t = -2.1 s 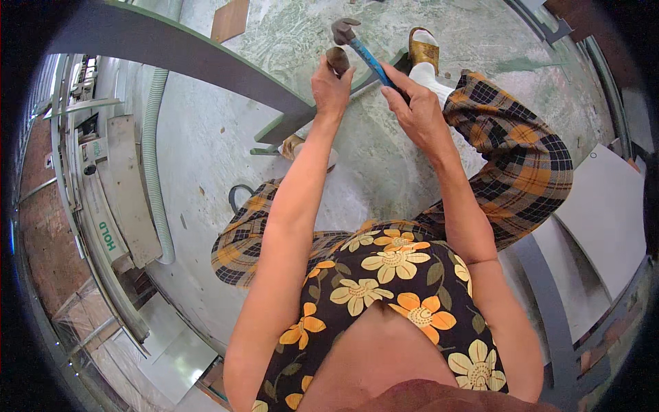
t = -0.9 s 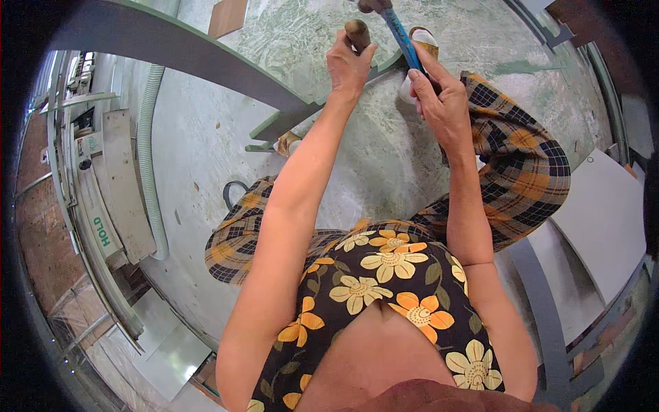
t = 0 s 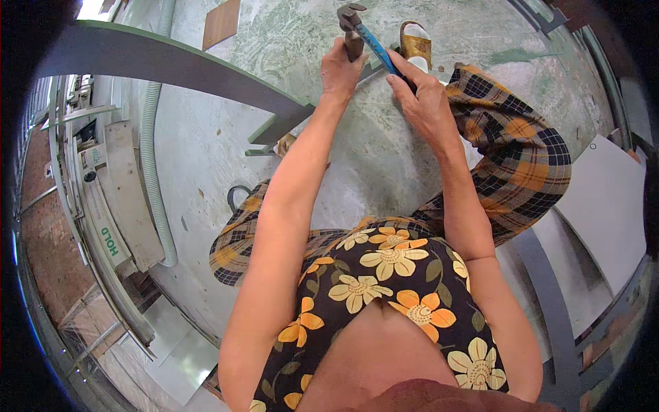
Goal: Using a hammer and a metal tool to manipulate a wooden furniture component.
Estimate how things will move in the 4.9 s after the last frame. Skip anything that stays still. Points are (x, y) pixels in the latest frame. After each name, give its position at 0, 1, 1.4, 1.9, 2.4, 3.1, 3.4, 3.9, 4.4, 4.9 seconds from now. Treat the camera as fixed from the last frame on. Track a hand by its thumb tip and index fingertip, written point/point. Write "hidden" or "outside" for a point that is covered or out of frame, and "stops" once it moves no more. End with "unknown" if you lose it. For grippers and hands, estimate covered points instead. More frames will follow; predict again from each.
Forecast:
blue-handled claw hammer: (387, 62) (397, 71) (400, 45) (366, 82) (367, 146) (373, 156) (377, 164) (369, 177) stops
wooden-handled chisel: (352, 51) (356, 58) (331, 56) (295, 107) (269, 173) (263, 184) (258, 188) (258, 177) (273, 179) (299, 163)
gray notched wooden furniture component: (237, 84) (237, 84) (237, 84) (237, 84) (237, 84) (237, 84) (237, 84) (237, 84) (217, 60) (222, 76)
left hand: (369, 57)/(352, 49) (362, 64)/(350, 52) (353, 59)/(334, 52) (359, 82)/(339, 69) (324, 121)/(312, 117) (311, 125)/(303, 127) (306, 126)/(305, 131) (303, 127)/(302, 133) (315, 128)/(308, 131) (332, 128)/(326, 131)
right hand: (392, 77)/(391, 51) (390, 83)/(389, 58) (404, 68)/(402, 45) (404, 76)/(399, 55) (389, 129)/(383, 117) (392, 153)/(394, 143) (400, 165)/(404, 153) (338, 94)/(340, 81) (219, 59)/(231, 15) (203, 74)/(219, 35)

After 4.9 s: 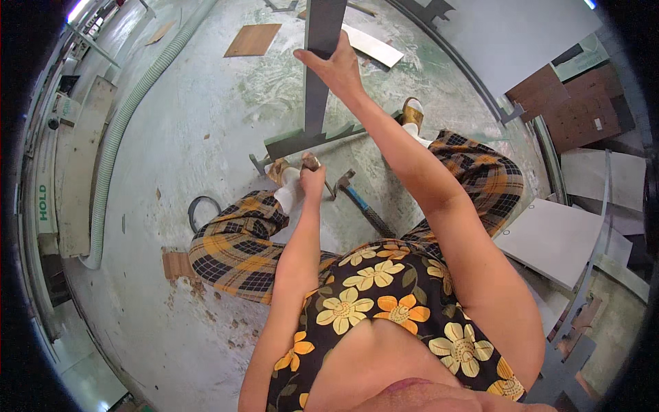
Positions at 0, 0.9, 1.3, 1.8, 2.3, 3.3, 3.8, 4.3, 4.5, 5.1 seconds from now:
wooden-handled chisel: (317, 172) (320, 172) (352, 194) stops
gray notched wooden furniture component: (319, 64) (316, 83) (336, 86) (313, 85) (284, 89) (326, 53) (340, 39) (327, 73) (332, 74) (362, 65)
left hand: (322, 166)/(313, 168) (328, 162)/(318, 169) (350, 182)/(342, 188) (310, 166)/(313, 169) (254, 156)/(268, 153) (199, 100)/(209, 102) (248, 120)/(246, 133) (310, 2)/outside (336, 1)/outside outside/(366, 1)
right hand: (299, 53)/(323, 36) (304, 48)/(320, 37) (309, 55)/(326, 52) (295, 62)/(319, 48) (287, 74)/(315, 57) outside outside (299, 54)/(319, 35) (304, 49)/(325, 33) (498, 185)/(501, 189)

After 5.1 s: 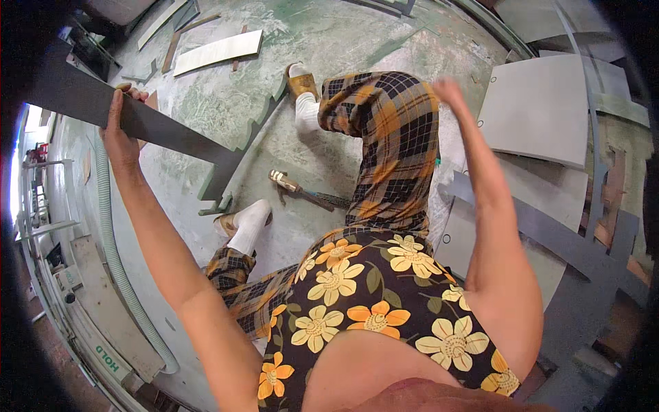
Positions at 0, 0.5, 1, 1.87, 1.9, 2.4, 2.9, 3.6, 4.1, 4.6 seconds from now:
gray notched wooden furniture component: (170, 134) (162, 146) (160, 157) (159, 170) (158, 166) (156, 158) (153, 157) (154, 151) stops
green-handled utility knife: (438, 161) (375, 133) (222, 92) (245, 155) (245, 153) (247, 156) (246, 167) (227, 164) (235, 164) (250, 146)
left hand: (117, 97)/(126, 89) (109, 105)/(121, 95) (119, 90)/(130, 92) (120, 95)/(132, 102) (118, 93)/(131, 100) (119, 89)/(131, 97) (117, 92)/(127, 94) stops
right hand: (421, 83)/(428, 84) (438, 116)/(444, 119) (272, 71)/(280, 76) (262, 156)/(265, 154) (262, 156)/(264, 155) (267, 157)/(261, 146) (257, 162)/(259, 162) (240, 169)/(236, 155) (252, 168)/(244, 156) (263, 153)/(261, 143)

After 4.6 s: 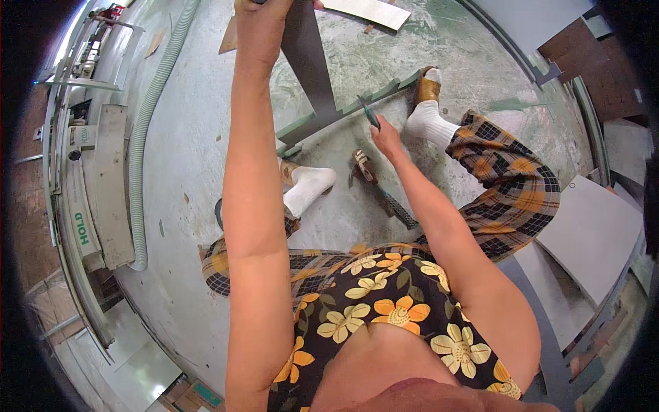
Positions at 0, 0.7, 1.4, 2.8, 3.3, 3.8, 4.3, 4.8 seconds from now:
gray notched wooden furniture component: (308, 62) (306, 62) (306, 53) (242, 85) (244, 80) (256, 87) (256, 107) (251, 86)
green-handled utility knife: (371, 115) (387, 111) (411, 100) (409, 104) (409, 104) (407, 103) stops
left hand: outside outside outside outside/(244, 9) outside/(246, 12) outside/(257, 11) outside/(264, 12) outside/(254, 12)
right hand: (370, 126)/(373, 115) (390, 118)/(392, 107) (405, 108)/(410, 95) (410, 116)/(413, 105) (412, 112)/(414, 97) (404, 113)/(407, 100) (404, 123)/(408, 102) (407, 116)/(408, 100)

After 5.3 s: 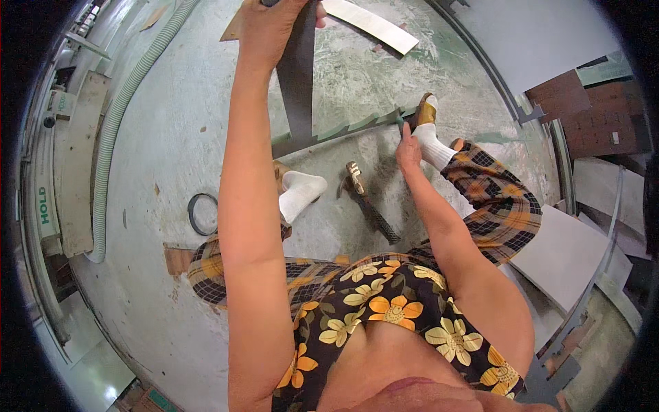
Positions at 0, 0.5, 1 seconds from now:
gray notched wooden furniture component: (297, 80) (301, 70) (303, 69)

